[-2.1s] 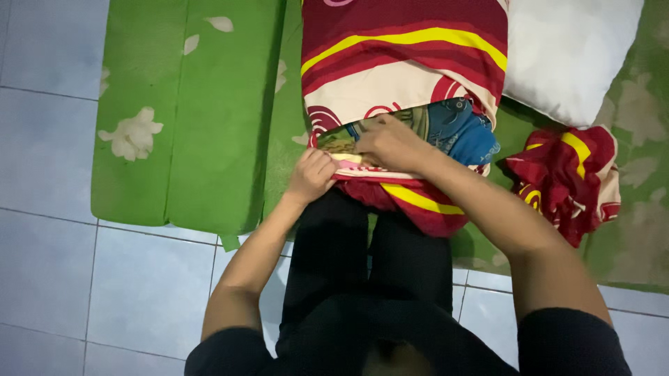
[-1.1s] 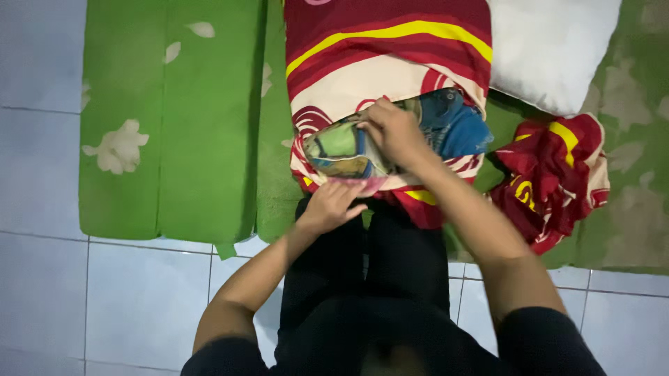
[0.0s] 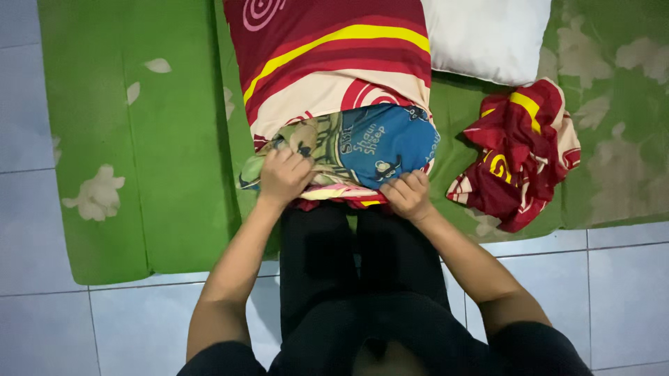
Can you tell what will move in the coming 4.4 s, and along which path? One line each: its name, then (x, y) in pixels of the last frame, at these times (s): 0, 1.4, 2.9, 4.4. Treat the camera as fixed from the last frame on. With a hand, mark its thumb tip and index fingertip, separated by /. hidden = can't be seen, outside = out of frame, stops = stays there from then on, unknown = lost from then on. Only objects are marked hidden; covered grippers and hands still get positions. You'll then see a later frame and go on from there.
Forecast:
blue and green sheep-print pillow: (350, 141) (343, 175) (343, 173) (327, 186)
red pillowcase with yellow stripes and spirals: (334, 63) (352, 44) (334, 50) (332, 58)
left hand: (317, 170)/(309, 164) (355, 175)/(327, 142) (319, 147)/(305, 122) (362, 214)/(357, 207)
right hand: (385, 188)/(384, 186) (370, 162)/(375, 114) (362, 126)/(364, 111) (406, 121)/(412, 101)

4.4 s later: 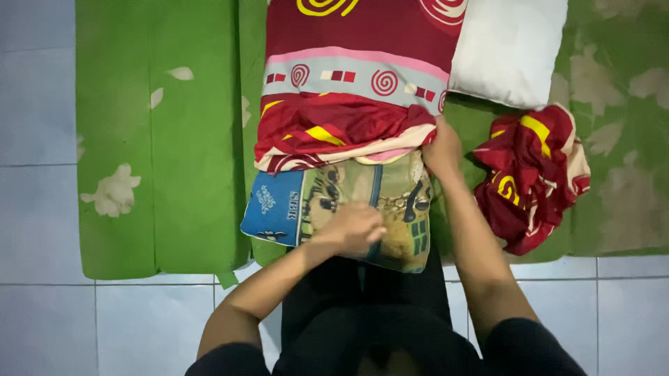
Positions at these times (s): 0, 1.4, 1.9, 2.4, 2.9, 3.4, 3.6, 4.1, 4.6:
blue and green sheep-print pillow: (345, 198) (321, 211) (323, 208) (312, 171) (302, 160) (286, 148) stops
red pillowcase with yellow stripes and spirals: (355, 78) (409, 112) (431, 116) (430, 117) (434, 120) (414, 132) (418, 130) (415, 124) (405, 122)
left hand: (378, 228)/(373, 221) (274, 116)/(268, 122) (291, 133)/(282, 139) (300, 131)/(287, 109) (332, 223)/(336, 202) (311, 226)/(309, 212) (333, 223)/(334, 208) (298, 220)/(306, 211) (331, 197)/(326, 178)
right hand: (424, 141)/(430, 122) (432, 150)/(440, 148) (350, 68)/(356, 66) (406, 100)/(408, 89) (431, 177)/(434, 172) (394, 231)/(406, 219) (412, 219)/(411, 218) (470, 205)/(469, 207) (453, 162)/(466, 151)

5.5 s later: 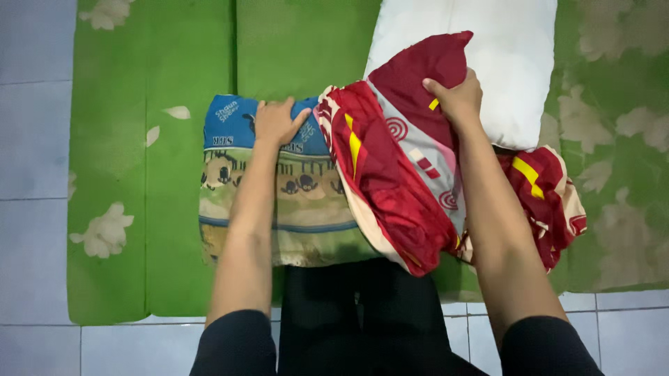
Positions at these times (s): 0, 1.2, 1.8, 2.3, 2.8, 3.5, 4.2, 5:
blue and green sheep-print pillow: (295, 183) (272, 178) (277, 184) (284, 185) (299, 191) (303, 191) (304, 194) (300, 172)
red pillowcase with yellow stripes and spirals: (402, 151) (418, 166) (424, 167) (425, 175) (428, 187) (439, 192) (437, 208) (461, 171)
left hand: (309, 109)/(290, 98) (312, 257)/(308, 242) (308, 255)/(310, 248) (325, 230)/(328, 205) (333, 134)/(325, 116) (322, 122)/(314, 121) (309, 127)/(286, 120) (324, 237)/(346, 226)
right hand: (426, 81)/(459, 64) (495, 222)/(495, 216) (417, 266)/(429, 266) (411, 242)/(411, 235) (401, 117)/(411, 93) (444, 90)/(449, 85) (469, 110)/(468, 111) (405, 253)/(394, 248)

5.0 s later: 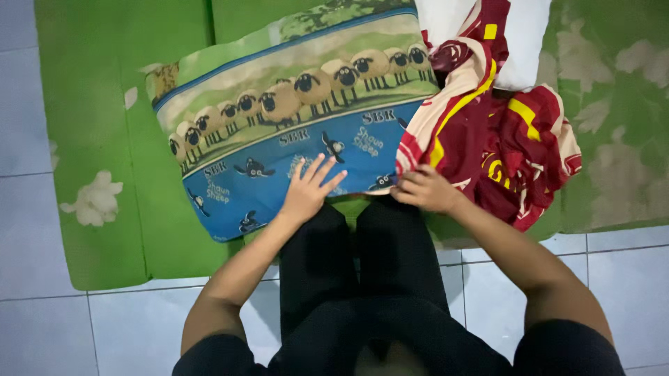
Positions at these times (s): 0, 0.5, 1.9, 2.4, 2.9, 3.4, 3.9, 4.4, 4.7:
blue and green sheep-print pillow: (293, 120) (298, 123) (297, 121) (299, 124) (330, 111) stops
red pillowcase with yellow stripes and spirals: (455, 110) (462, 93) (531, 55) (509, 123) (495, 149) (472, 164) (457, 157) (457, 176) (515, 205)
red pillowcase with yellow stripes and spirals: (531, 151) (531, 151) (531, 151) (531, 151) (515, 197) (483, 217) (456, 203) (483, 219) outside
left hand: (323, 187)/(344, 173) (301, 176)/(311, 162) (372, 176)/(384, 144) (394, 190)/(396, 144) (456, 174)/(454, 139) (441, 196)/(438, 177) (415, 154)/(438, 114) (425, 195)/(424, 172) (419, 244)/(409, 180)
right hand: (404, 196)/(392, 192) (429, 178)/(438, 159) (566, 75)/(566, 65) (455, 188)/(483, 160) (438, 203)/(459, 178) (461, 199)/(510, 185) (438, 180)/(478, 176) (449, 190)/(459, 173) (497, 257)/(523, 217)

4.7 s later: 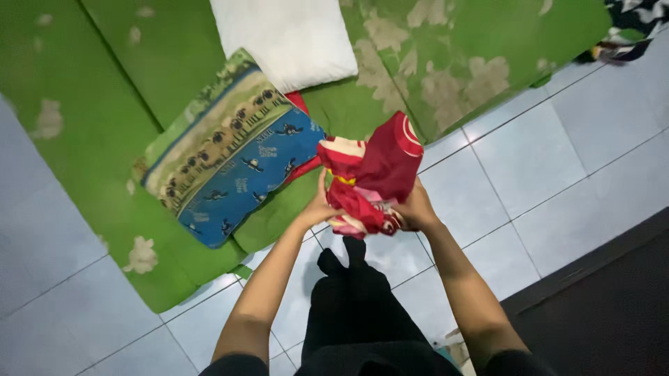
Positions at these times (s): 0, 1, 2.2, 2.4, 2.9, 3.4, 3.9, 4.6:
red pillowcase with yellow stripes and spirals: (371, 167) (458, 158) (563, 85) (621, 38) outside outside stops
red pillowcase with yellow stripes and spirals: (366, 219) (571, 356) outside outside outside hidden hidden hidden
left hand: (346, 212)/(327, 170) (417, 212)/(413, 168) (538, 100)/(562, 41) (584, 60)/outside outside outside (591, 6)/outside (447, 102)/(408, 107)
right hand: (382, 203)/(392, 171) (510, 241)/(528, 198) (618, 138)/outside outside outside outside outside outside

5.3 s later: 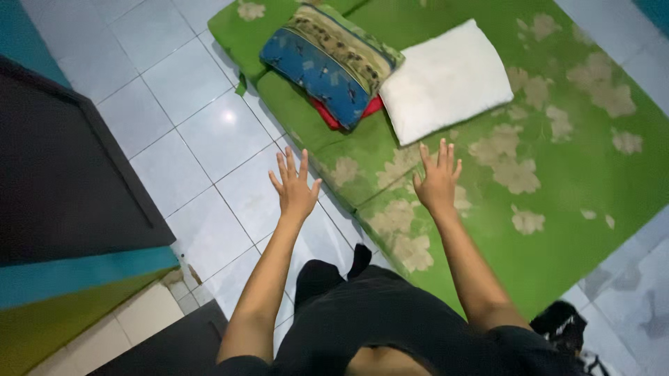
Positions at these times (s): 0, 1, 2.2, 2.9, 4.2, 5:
blue and green sheep-print pillow: (329, 65) (329, 65) (329, 65) outside outside outside
folded beige and red cloth: (345, 115) (345, 115) (345, 115) (345, 115) (345, 115) (368, 102)
left hand: (320, 184)/(304, 153) (273, 31)/outside (310, 0)/outside outside/(288, 1) (279, 4)/outside (341, 71)/(342, 65)
right hand: (414, 176)/(422, 147) (335, 56)/(345, 29) (372, 49)/(388, 54) outside (360, 12)/(377, 7) (357, 71)/(373, 77)

